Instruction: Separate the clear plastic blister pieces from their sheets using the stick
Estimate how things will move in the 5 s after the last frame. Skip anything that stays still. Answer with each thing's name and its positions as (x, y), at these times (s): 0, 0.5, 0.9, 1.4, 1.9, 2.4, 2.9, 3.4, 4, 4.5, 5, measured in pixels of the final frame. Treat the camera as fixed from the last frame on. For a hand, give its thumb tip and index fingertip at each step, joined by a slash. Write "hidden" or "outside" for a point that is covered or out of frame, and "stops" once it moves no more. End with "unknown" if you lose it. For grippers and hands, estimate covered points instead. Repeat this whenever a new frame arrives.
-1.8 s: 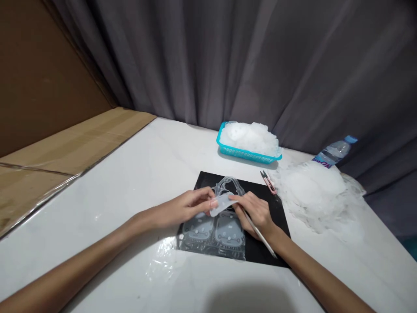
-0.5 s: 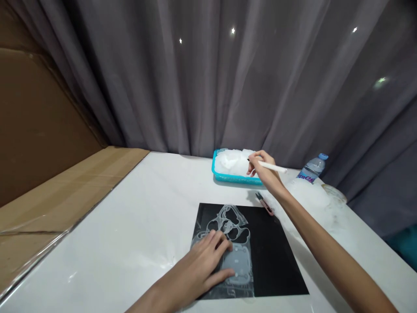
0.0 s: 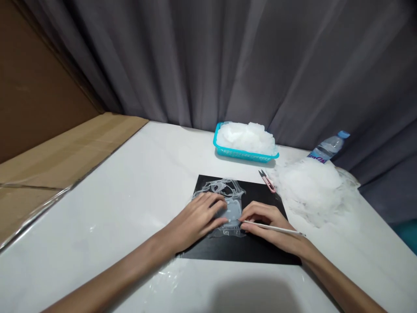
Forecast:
white stick tool: (272, 228) (270, 231) (267, 230) (273, 242) (271, 246) (265, 248) (273, 218) (286, 225) (275, 242) (279, 243) (260, 269)
clear plastic blister sheet: (220, 198) (222, 196) (223, 196) (220, 196) (221, 195) (222, 195) (222, 198) (226, 200) (222, 207) (221, 210) (222, 204)
clear plastic blister piece: (231, 213) (232, 213) (233, 211) (233, 214) (233, 213) (233, 213) (227, 213) (239, 214) (236, 217) (237, 218) (227, 236)
left hand: (229, 222)/(228, 211) (234, 229)/(235, 211) (236, 227)/(237, 211) (235, 230)/(237, 214) (235, 230)/(238, 211) (236, 230)/(238, 209) (237, 232)/(238, 193) (235, 219)/(237, 216) (240, 213)/(238, 213) (242, 211)/(240, 215) (237, 261)/(244, 214)
right hand: (243, 227)/(240, 224) (242, 232)/(240, 230) (242, 231)/(238, 232) (246, 232)/(243, 236) (244, 231)/(242, 235) (240, 231)/(235, 226) (249, 201)/(244, 198) (254, 208)/(247, 204) (252, 215)/(247, 216) (256, 214)/(250, 214) (240, 245)/(230, 231)

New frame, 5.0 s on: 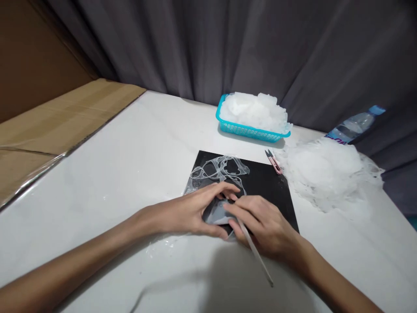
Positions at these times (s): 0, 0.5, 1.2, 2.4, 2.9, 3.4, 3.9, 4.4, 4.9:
white stick tool: (253, 248) (259, 248) (260, 246) (257, 251) (283, 219) (274, 211) (275, 219) (262, 227) (272, 210)
clear plastic blister sheet: (218, 181) (214, 194) (213, 196) (218, 193) (218, 192) (218, 190) (221, 185) (221, 191) (223, 187)
clear plastic blister piece: (220, 213) (227, 205) (227, 202) (216, 205) (241, 198) (245, 194) (245, 204) (240, 202) (243, 212)
clear plastic blister piece: hidden (196, 214) (195, 220) (203, 223) (199, 221) (203, 222) (210, 224) (209, 222) (214, 221)
left hand: (229, 237)/(241, 193) (216, 209)/(225, 191) (214, 213)/(226, 188) (224, 215)/(225, 194) (228, 206)/(230, 190) (230, 198)/(231, 199) (229, 203)/(232, 206) (232, 197)/(230, 197) (229, 204)/(232, 203)
right hand: (234, 222)/(223, 208) (242, 215)/(233, 214) (234, 214)/(228, 214) (237, 206)/(232, 208) (251, 195)/(248, 198) (254, 189)/(253, 176) (249, 194)/(248, 190) (241, 204)/(243, 191) (242, 201)/(242, 197)

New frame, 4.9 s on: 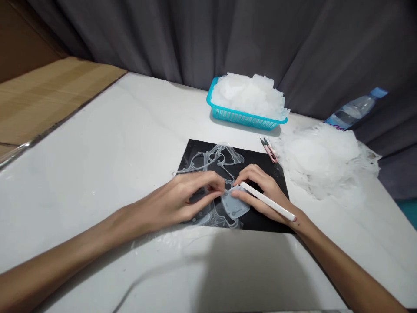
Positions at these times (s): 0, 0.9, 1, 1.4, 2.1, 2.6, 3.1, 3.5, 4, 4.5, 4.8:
white stick tool: (266, 201) (277, 238) (273, 234) (268, 206) (266, 204) (261, 200) (259, 202) (257, 201) (266, 204) (258, 212) (264, 220)
clear plastic blister sheet: (212, 178) (213, 176) (213, 176) (218, 170) (218, 169) (214, 165) stops
clear plastic blister piece: (235, 203) (239, 197) (239, 193) (257, 169) (247, 180) stops
clear plastic blister piece: (203, 214) (196, 205) (197, 203) (221, 187) (220, 188) (216, 184) (217, 184) stops
left hand: (219, 196)/(223, 194) (213, 200)/(221, 202) (213, 197)/(222, 198) (216, 215)/(225, 183) (216, 210)/(227, 178) (210, 202)/(220, 171) (221, 207)/(222, 171) stops
right hand: (234, 193)/(234, 188) (250, 204)/(244, 204) (250, 199)/(243, 198) (261, 175)/(260, 171) (235, 201)/(230, 199) (231, 204)/(230, 203) (229, 203)/(229, 202) (230, 204)/(228, 203) (237, 202)/(233, 204) (230, 206)/(226, 208) (236, 204)/(230, 205)

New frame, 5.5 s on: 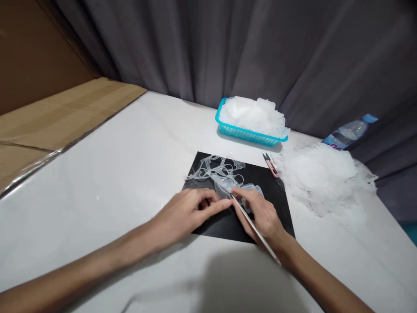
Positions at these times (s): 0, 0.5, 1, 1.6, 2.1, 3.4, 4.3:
white stick tool: (255, 230) (258, 232) (297, 185) (301, 218) (250, 229) (239, 228) (249, 214)
clear plastic blister sheet: (216, 174) (218, 174) (225, 179) (231, 172) (230, 175) (231, 177) (235, 185)
clear plastic blister piece: (251, 193) (251, 193) (251, 193) (251, 193) (243, 189) (208, 211) (212, 190)
clear plastic blister piece: (225, 185) (224, 188) (249, 170) (222, 188) (216, 201) (205, 205) (206, 188)
left hand: (229, 200)/(215, 214) (224, 200)/(217, 214) (216, 193)/(201, 205) (233, 192)/(223, 194) (236, 201)/(230, 198) (224, 192)/(216, 196) (209, 169)/(205, 177)
right hand: (236, 204)/(231, 191) (236, 205)/(229, 194) (268, 168)/(264, 162) (279, 182)/(256, 186) (237, 204)/(229, 202) (224, 209)/(220, 204) (250, 190)/(247, 195)

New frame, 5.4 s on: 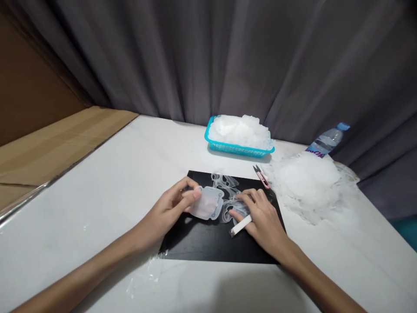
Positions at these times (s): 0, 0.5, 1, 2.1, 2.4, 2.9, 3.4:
white stick tool: (242, 224) (333, 180) (342, 173) (326, 174) (326, 176) (313, 185) (255, 209)
clear plastic blister sheet: (229, 197) (286, 178) (302, 176) hidden hidden hidden hidden
clear plastic blister piece: (208, 203) (197, 194) (200, 200) hidden hidden hidden hidden
clear plastic blister piece: (205, 203) (193, 192) (196, 199) hidden hidden hidden hidden
left hand: (202, 189)/(199, 197) (194, 178)/(190, 185) (196, 184)/(193, 192) (222, 125)/(218, 121) (225, 136)/(213, 122) (219, 141)/(210, 123) (172, 179)/(177, 185)
right hand: (232, 210)/(234, 197) (322, 157)/(319, 160) (334, 163)/(332, 161) (326, 161)/(319, 165) (315, 160)/(317, 160) (301, 167)/(305, 160) (237, 212)/(244, 195)

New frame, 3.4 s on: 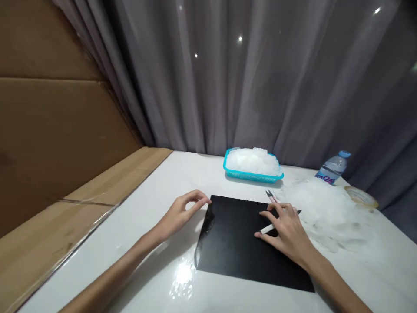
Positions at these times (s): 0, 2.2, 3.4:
white stick tool: (272, 227) (261, 249) (261, 249)
left hand: (207, 197)/(209, 203) outside/(98, 308) unknown
right hand: (257, 230)/(262, 214) outside outside

